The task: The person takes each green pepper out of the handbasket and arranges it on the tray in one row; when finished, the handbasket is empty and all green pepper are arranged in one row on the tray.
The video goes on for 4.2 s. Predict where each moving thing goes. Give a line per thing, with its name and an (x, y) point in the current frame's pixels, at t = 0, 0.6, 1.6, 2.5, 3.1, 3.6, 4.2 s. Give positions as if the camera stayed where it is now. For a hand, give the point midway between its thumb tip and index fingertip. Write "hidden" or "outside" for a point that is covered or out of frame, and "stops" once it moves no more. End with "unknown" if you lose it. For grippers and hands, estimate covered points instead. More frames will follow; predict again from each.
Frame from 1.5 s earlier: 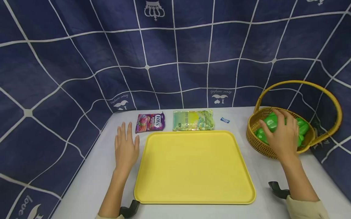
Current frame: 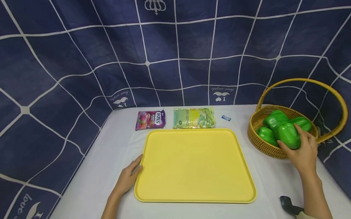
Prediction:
green bell pepper: (288, 135) (274, 126) (222, 117) (165, 135) (151, 138) (147, 138) (148, 139)
right hand: (291, 134) (278, 127) (221, 117) (159, 135) (145, 139) stops

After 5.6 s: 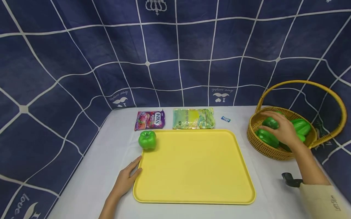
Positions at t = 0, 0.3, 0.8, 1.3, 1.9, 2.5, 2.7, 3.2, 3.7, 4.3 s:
green bell pepper: (272, 123) (272, 123) (275, 124) (277, 124) (272, 120) (247, 123) (241, 123) (228, 124) (205, 128) (182, 138)
right hand: (261, 121) (270, 121) (271, 126) (274, 125) (271, 120) (252, 125) (244, 125) (231, 127) (206, 129) (180, 137)

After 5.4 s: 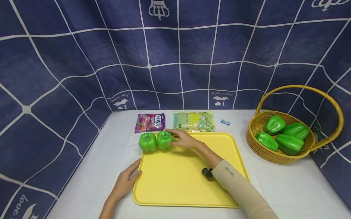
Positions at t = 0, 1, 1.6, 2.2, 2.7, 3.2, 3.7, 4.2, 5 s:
green bell pepper: (267, 141) (267, 141) (267, 141) (267, 141) (269, 140) (269, 139) (269, 137) (270, 127) (244, 125)
right hand: (164, 138) (178, 133) (233, 132) (264, 133) (265, 136) (266, 135) (270, 131) (275, 128) (246, 127)

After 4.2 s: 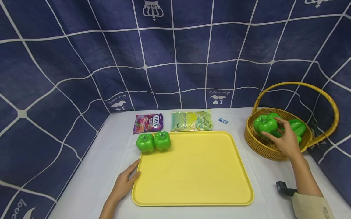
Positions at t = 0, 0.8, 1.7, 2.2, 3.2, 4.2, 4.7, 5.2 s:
green bell pepper: (265, 125) (240, 123) (202, 127) (192, 129) (180, 139) stops
right hand: (272, 125) (243, 125) (200, 126) (189, 128) (176, 139) (178, 139) (195, 134) (239, 131)

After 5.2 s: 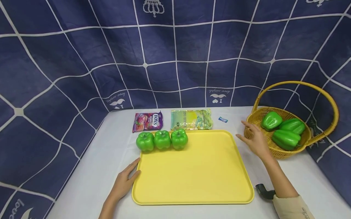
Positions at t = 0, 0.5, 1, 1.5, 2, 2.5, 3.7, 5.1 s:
green bell pepper: (286, 139) (286, 139) (283, 138) (278, 138) (273, 135) (273, 128) (249, 124) (197, 139)
right hand: (240, 129) (275, 128) (283, 132) (280, 135) (274, 134) (277, 128) (249, 123) (194, 138)

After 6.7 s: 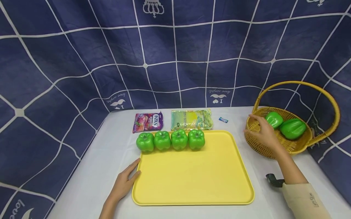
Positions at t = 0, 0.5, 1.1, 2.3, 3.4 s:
green bell pepper: (274, 120) (271, 121) (270, 122) (266, 130) (267, 122)
right hand: (247, 123) (271, 116) (269, 118) (269, 121) (273, 119)

